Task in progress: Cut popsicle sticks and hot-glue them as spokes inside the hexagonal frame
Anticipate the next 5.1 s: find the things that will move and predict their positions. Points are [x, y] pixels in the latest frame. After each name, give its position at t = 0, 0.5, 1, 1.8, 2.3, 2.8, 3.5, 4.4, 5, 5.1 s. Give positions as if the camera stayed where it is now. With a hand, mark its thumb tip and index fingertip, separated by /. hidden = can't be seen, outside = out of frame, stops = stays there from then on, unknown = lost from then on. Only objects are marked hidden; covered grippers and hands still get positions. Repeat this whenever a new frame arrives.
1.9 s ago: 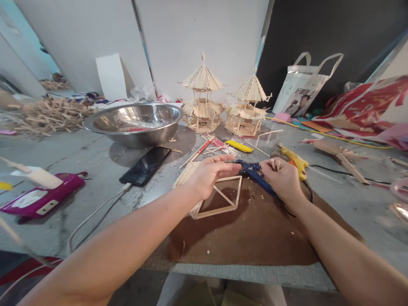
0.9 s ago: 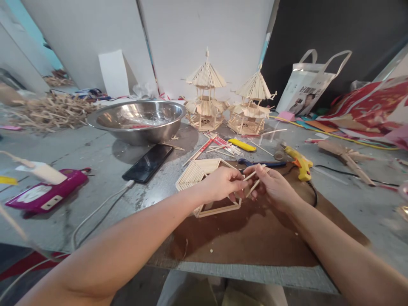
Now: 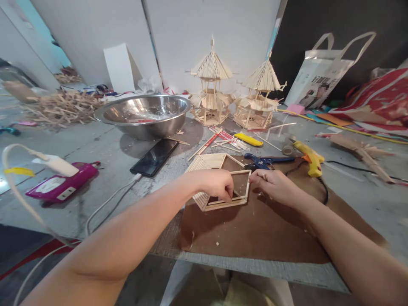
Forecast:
short wooden stick: [223, 201] [225, 202] [224, 202] [224, 202] [226, 202] [226, 202] [226, 203] [225, 202] [246, 171] [246, 172]
longer wooden stick: [258, 184] [257, 185] [250, 181] [265, 195] [270, 188] stops
left hand: [229, 202]/[230, 203] [228, 203]/[228, 203] [227, 202]/[226, 204] [227, 203]/[226, 203] [226, 203]/[225, 204] [227, 204]/[225, 204] [227, 204]/[226, 204] [228, 204]/[225, 204] [243, 186]/[238, 188] [245, 181]/[241, 184]
right hand: [250, 178]/[252, 186] [258, 172]/[256, 176] [255, 170]/[252, 172] [259, 182]/[260, 182] [248, 193]/[245, 196] [247, 198]/[242, 202] [246, 199]/[244, 203] [246, 199]/[243, 202] [250, 186]/[247, 187] [252, 181]/[249, 182]

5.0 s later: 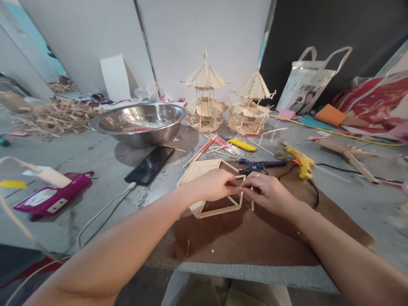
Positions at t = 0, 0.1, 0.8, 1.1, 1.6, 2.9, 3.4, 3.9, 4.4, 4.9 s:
blue cutting pliers: [255, 167] [255, 167] [258, 171] [258, 170] [287, 141] [251, 166] [249, 171] stops
short wooden stick: [240, 177] [240, 177] [228, 160] [227, 158] [227, 158] [234, 161] [231, 166] stops
left hand: [237, 192]/[233, 194] [239, 187]/[236, 189] [231, 162]/[223, 173] [229, 160]/[223, 171] [232, 161]/[230, 169] [236, 165]/[231, 175] [238, 170]/[233, 180] [241, 172]/[233, 183] [239, 168]/[232, 182] [240, 171]/[242, 176]
right hand: [244, 191]/[242, 192] [246, 187]/[243, 188] [265, 169]/[265, 168] [257, 180]/[266, 178] [271, 158]/[278, 156] [254, 180]/[253, 162] [251, 185]/[248, 167] [252, 183]/[248, 167] [251, 181]/[251, 174] [253, 182]/[248, 168]

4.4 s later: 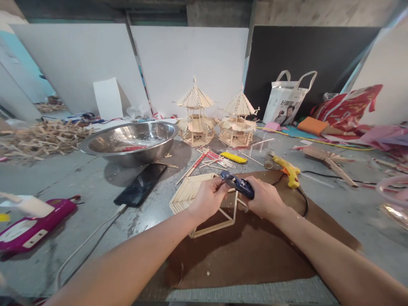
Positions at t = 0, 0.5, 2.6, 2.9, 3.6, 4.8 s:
blue cutting pliers: [240, 184] [240, 184] [224, 160] [225, 157] [235, 166] [239, 174]
short wooden stick: [224, 182] [225, 182] hidden hidden [217, 172] [216, 219]
left hand: [231, 183]/[226, 197] [232, 186]/[235, 191] [226, 158]/[223, 157] [227, 159]/[221, 155] [222, 172]/[220, 179] [222, 220]/[223, 219]
right hand: [244, 195]/[243, 187] [246, 195]/[240, 182] [227, 169]/[231, 167] [228, 166]/[233, 165] [230, 172]/[245, 167] [233, 211]/[233, 214]

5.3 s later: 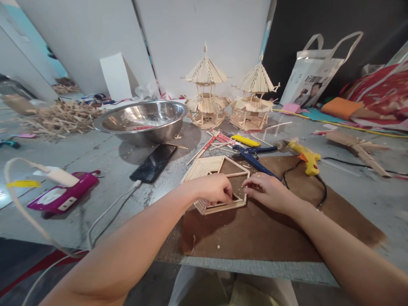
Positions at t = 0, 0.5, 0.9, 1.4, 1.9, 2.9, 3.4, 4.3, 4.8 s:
blue cutting pliers: [251, 156] [251, 156] [251, 156] [252, 158] [266, 142] [269, 157] [291, 152] [266, 164] [260, 164]
short wooden stick: [223, 204] [224, 205] [224, 205] [230, 168] [231, 169] [249, 186] [237, 161] [246, 176] [240, 163]
left hand: [230, 204]/[229, 206] [230, 204]/[227, 207] [229, 204]/[227, 206] [234, 170]/[233, 172] [236, 167]/[231, 169] [255, 188]/[250, 187] [243, 165]/[239, 169] [237, 178]/[240, 178] [235, 168]/[239, 169]
right hand: [246, 191]/[243, 189] [246, 192]/[243, 191] [246, 196]/[241, 196] [258, 170]/[260, 165] [268, 159]/[273, 157] [270, 189]/[251, 165] [267, 169]/[269, 159] [258, 180]/[257, 166] [261, 178]/[260, 159]

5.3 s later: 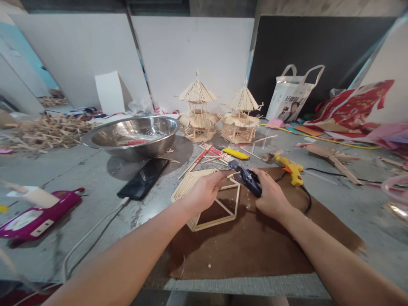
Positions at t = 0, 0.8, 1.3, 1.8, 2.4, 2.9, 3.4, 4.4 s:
left hand: [223, 181]/[231, 180] [221, 183]/[230, 184] [223, 182]/[226, 188] [224, 183]/[224, 191] [223, 183]/[224, 190] [219, 186]/[233, 176] [219, 185]/[233, 178] [221, 183]/[233, 172]

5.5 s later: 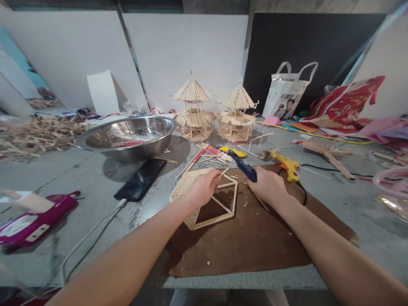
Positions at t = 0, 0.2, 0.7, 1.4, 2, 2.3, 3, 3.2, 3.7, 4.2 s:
blue cutting pliers: [244, 167] [243, 171] [239, 179] stops
yellow hot glue gun: [288, 166] [288, 166] [288, 166] [288, 166] [288, 166] [279, 161] [294, 155] [293, 147] [273, 165] [256, 186]
short wooden stick: [223, 173] [219, 181] [213, 216] [212, 220] [211, 221] [210, 220] [215, 214] [218, 192] [207, 182] [206, 184]
left hand: [219, 178]/[222, 181] [218, 184]/[216, 187] [217, 216]/[216, 216] [216, 219]/[216, 220] [217, 221]/[215, 222] [217, 220]/[215, 222] [218, 216]/[215, 217] [223, 190]/[219, 192] [210, 164]/[206, 169] [208, 163]/[206, 169]
right hand: [246, 179]/[252, 174] [243, 181]/[254, 173] [240, 187]/[254, 177] [242, 184]/[250, 177] [252, 176]/[252, 174] [271, 163]/[270, 163] [292, 159]/[292, 162] [302, 151]/[293, 156] [259, 176]/[260, 175] [245, 193]/[246, 192]

